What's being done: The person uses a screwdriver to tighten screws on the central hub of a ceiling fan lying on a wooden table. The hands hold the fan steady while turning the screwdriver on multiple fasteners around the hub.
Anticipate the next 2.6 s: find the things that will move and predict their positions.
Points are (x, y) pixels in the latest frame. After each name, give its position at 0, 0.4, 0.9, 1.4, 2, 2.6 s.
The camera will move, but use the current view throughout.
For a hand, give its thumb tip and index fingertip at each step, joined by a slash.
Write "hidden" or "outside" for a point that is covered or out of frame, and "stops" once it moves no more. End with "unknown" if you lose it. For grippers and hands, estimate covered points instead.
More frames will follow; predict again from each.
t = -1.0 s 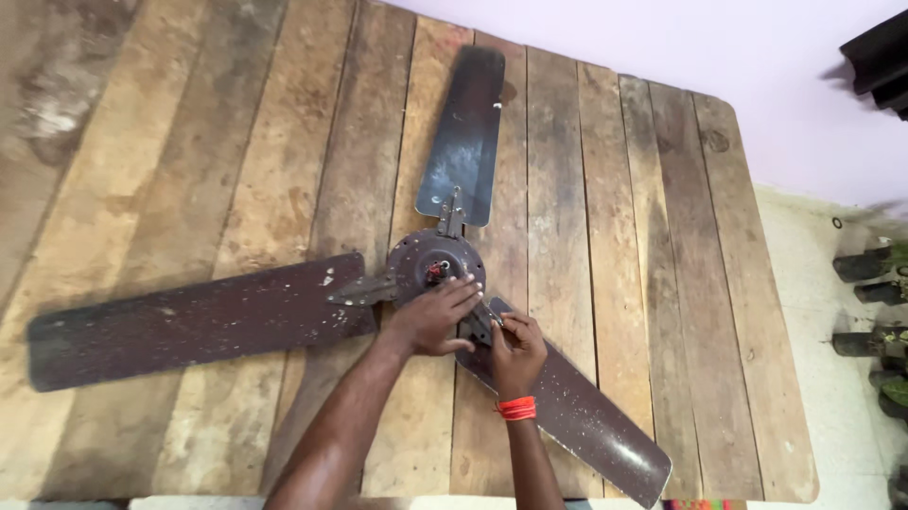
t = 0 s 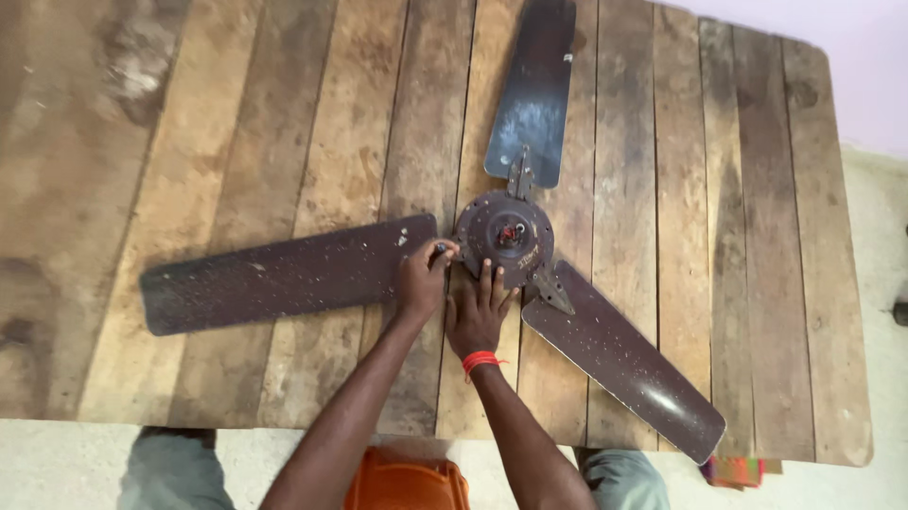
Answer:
left hand: (449, 255)/(453, 251) (457, 258)/(460, 250) (448, 267)/(456, 252) (456, 270)/(468, 254) (451, 274)/(456, 261) (464, 264)/(459, 249)
right hand: (451, 301)/(465, 280) (441, 312)/(459, 279) (439, 314)/(452, 288) (439, 313)/(450, 291) stops

